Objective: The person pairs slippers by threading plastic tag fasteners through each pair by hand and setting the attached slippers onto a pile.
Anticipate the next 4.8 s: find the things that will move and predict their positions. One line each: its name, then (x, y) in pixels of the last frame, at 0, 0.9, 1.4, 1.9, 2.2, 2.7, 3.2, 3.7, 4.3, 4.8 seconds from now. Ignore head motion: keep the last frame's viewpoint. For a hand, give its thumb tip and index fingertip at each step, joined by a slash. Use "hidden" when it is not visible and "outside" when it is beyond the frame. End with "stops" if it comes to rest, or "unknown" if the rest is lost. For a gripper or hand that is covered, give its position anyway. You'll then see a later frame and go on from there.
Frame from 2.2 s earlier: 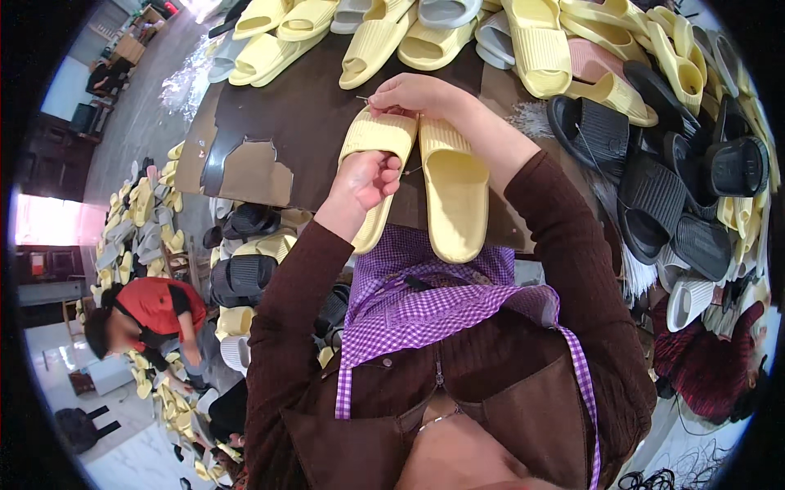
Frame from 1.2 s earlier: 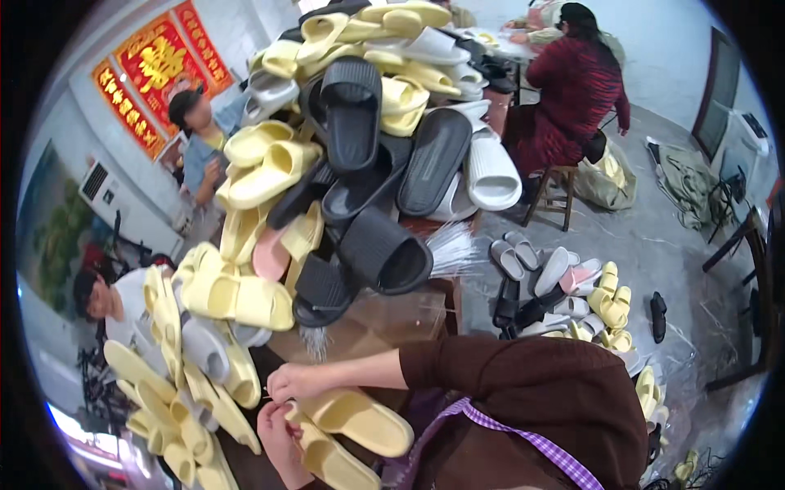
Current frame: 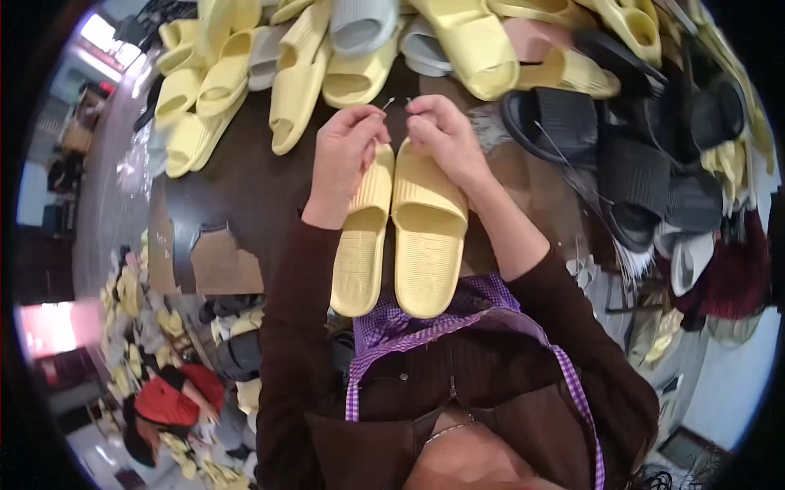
pale yellow slipper: (363, 228) (363, 228) (363, 228) (363, 228) (363, 228) (363, 228) (363, 213) (395, 191) (460, 225) hidden
pale yellow slipper: (429, 225) (429, 225) (429, 225) (429, 225) (429, 225) (429, 225) (446, 196) (448, 154) (498, 108) hidden
thin clear plastic tag fastener: (397, 103) (399, 125) (397, 129) (402, 134) (398, 137) hidden hidden hidden hidden hidden
left hand: (377, 116)/(380, 112) (391, 125)/(393, 121) (389, 129)/(391, 123) (394, 135)/(395, 131) (391, 144)/(393, 140) (335, 265)/(317, 244) (357, 268)/(352, 248) (418, 258)/(395, 211) (370, 235)/(362, 217) (367, 233)/(366, 222)
right hand: (413, 121)/(405, 117) (406, 135)/(406, 131) (405, 139)/(406, 134) (409, 142)/(411, 138) (408, 145)/(408, 138) (480, 246)/(476, 239) (466, 263)/(452, 271) (450, 237)/(434, 222) (551, 194)/(543, 168) unknown

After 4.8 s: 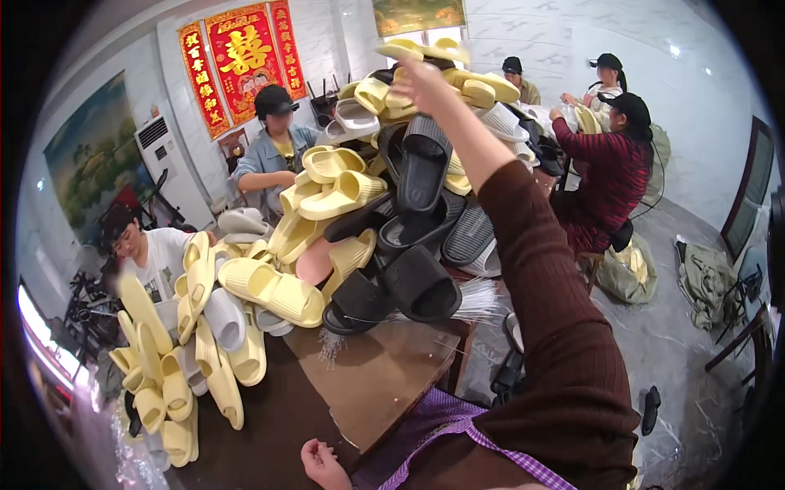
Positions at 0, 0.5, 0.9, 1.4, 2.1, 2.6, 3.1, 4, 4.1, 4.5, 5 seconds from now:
pale yellow slipper: (290, 296) (290, 296) (290, 296) (290, 296) (286, 298) (263, 345) (303, 460) (282, 482) (284, 467) (296, 444) (296, 444)
pale yellow slipper: (249, 278) (249, 278) (249, 278) (249, 278) (248, 280) (232, 284) (319, 406) (324, 409) (317, 414) (323, 412) (323, 412)
left hand: (322, 446)/(317, 441) (325, 452)/(316, 447) (318, 449)/(314, 444) (317, 438)/(312, 432) (300, 316)/(295, 314) (262, 376)/(253, 359) (281, 482)/(274, 469) (230, 473)/(215, 457) (222, 442)/(219, 434) (249, 429)/(238, 422) (321, 428)/(312, 420)
right hand: (400, 57)/(397, 71) (324, 346)/(305, 343) outside/(266, 489) (378, 363)/(367, 365) (415, 365)/(408, 370) (402, 354)/(391, 350) (339, 373)/(334, 371) (290, 361)/(286, 359) (273, 370)/(270, 366) (360, 384)/(357, 383) (362, 353)/(357, 346)

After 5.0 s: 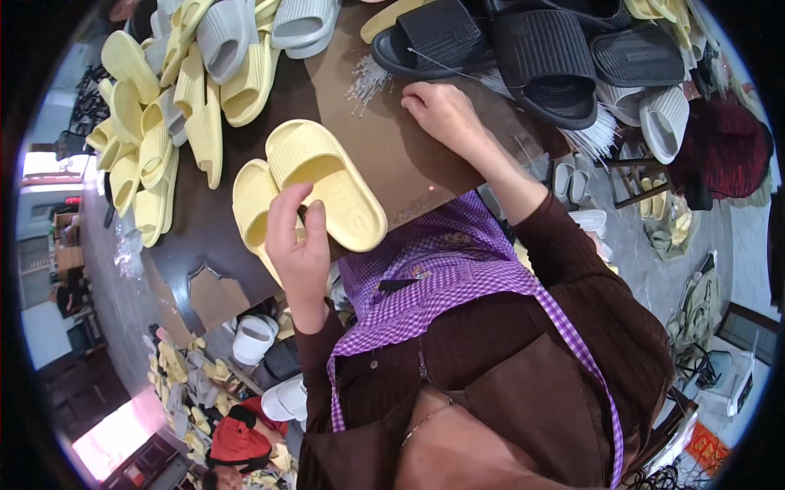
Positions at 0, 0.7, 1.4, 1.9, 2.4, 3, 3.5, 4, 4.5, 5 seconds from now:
thin clear plastic tag fastener: hidden hidden (429, 123) (430, 113) (417, 122) (381, 136) hidden hidden hidden hidden
bundle of white plastic tag fasteners: (585, 132) (585, 132) (585, 132) (585, 132) (585, 132) (585, 132) (585, 132) (585, 132) (510, 121) (490, 111)
right hand: (410, 104)/(406, 94) (396, 116)/(395, 96) (402, 209)/(391, 197) (476, 119)/(463, 103) (485, 91)/(470, 80) (489, 85)/(472, 75) (484, 90)/(470, 75) (535, 153)/(522, 142) (567, 99)/(567, 84) (494, 155)/(503, 128)

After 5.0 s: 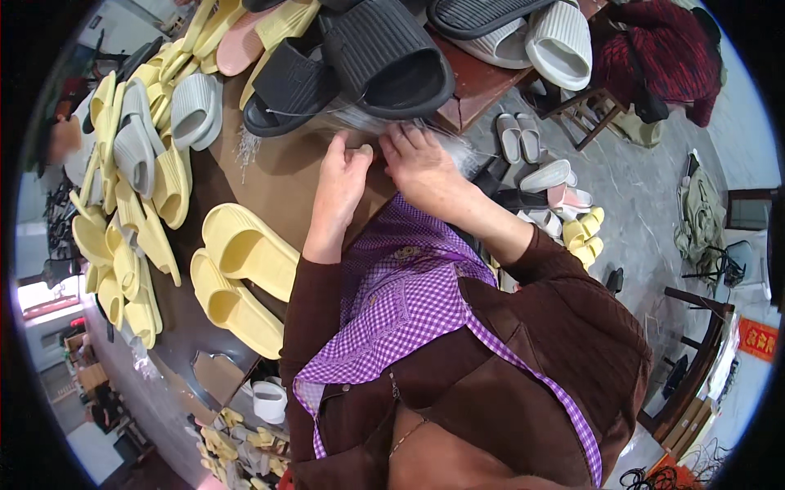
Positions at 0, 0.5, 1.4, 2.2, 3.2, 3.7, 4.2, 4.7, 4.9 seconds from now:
thin clear plastic tag fastener: hidden (337, 205) (282, 291) (315, 319) (276, 257) (229, 229) (232, 228) (197, 230) (214, 231)
left hand: (365, 148)/(348, 135) (324, 214)/(328, 205) (272, 288)/(276, 281) (295, 307)/(299, 309) (262, 266)/(266, 270) (252, 238)/(252, 240) (248, 234)/(250, 235) (251, 239)/(252, 236) (247, 266)/(247, 259)
right hand: (394, 166)/(390, 136) (360, 199)/(349, 188) (283, 297)/(292, 310) (327, 323)/(337, 333) (291, 242)/(288, 250) (203, 211)/(208, 200) (209, 224)/(216, 211) (207, 225)/(210, 218) (207, 213)/(210, 209)

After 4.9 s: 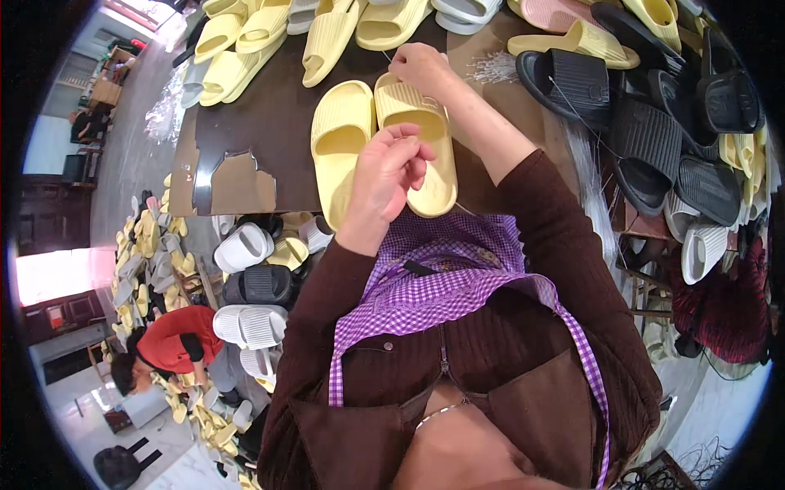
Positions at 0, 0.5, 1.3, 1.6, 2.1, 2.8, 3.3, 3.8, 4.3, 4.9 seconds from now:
pale yellow slipper: (342, 147) (342, 147) (342, 147) (342, 147) (349, 152) (345, 157) (345, 153) (377, 148) stops
thin clear plastic tag fastener: (397, 86) (382, 141) (391, 179) (387, 178) (385, 149) (324, 91) (346, 69) (383, 59) (418, 52) (416, 67)
left hand: (410, 141)/(416, 136) (362, 156)/(370, 150) (366, 201)/(375, 205) (359, 191)/(365, 203) (351, 139)/(353, 146) (357, 137)/(365, 138) (359, 136)/(368, 143) (387, 61)/(394, 64) (402, 61)/(405, 64) (405, 64)/(406, 64)
right hand: (395, 67)/(397, 68) (398, 65)/(399, 65) (410, 78)/(413, 75) (410, 80)/(412, 77) (398, 75)/(399, 70) (336, 97)/(337, 96) (347, 73)/(349, 72) (387, 59)/(384, 61) (434, 60)/(427, 57) (433, 74)/(432, 70)

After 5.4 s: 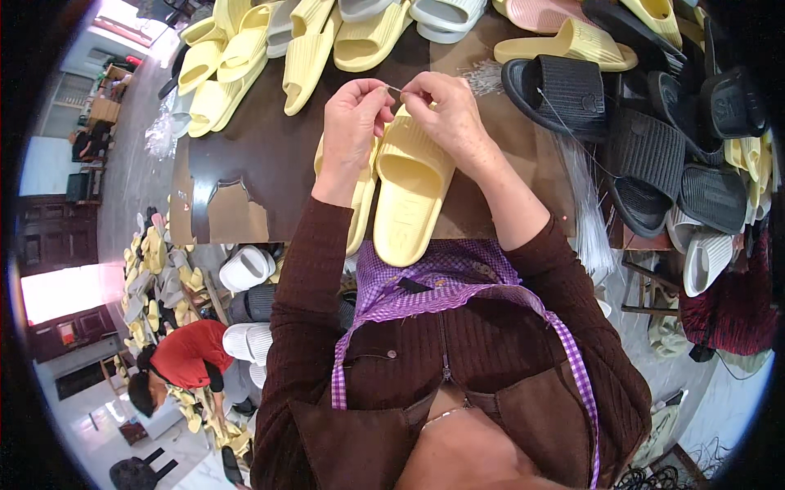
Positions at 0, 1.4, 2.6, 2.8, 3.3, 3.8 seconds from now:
pale yellow slipper: (362, 190) (362, 190) (365, 181) (386, 154) hidden hidden
pale yellow slipper: (413, 184) (413, 184) (370, 145) (396, 121) hidden hidden
left hand: (383, 89)/(385, 87) (303, 156)/(298, 145) (364, 220)/(374, 229) (377, 212)/(391, 212) (364, 219)/(375, 212) (327, 205)/(336, 191)
right hand: (411, 95)/(414, 93) (472, 171)/(467, 156) (407, 208)/(412, 191) (444, 186)/(447, 173) unknown

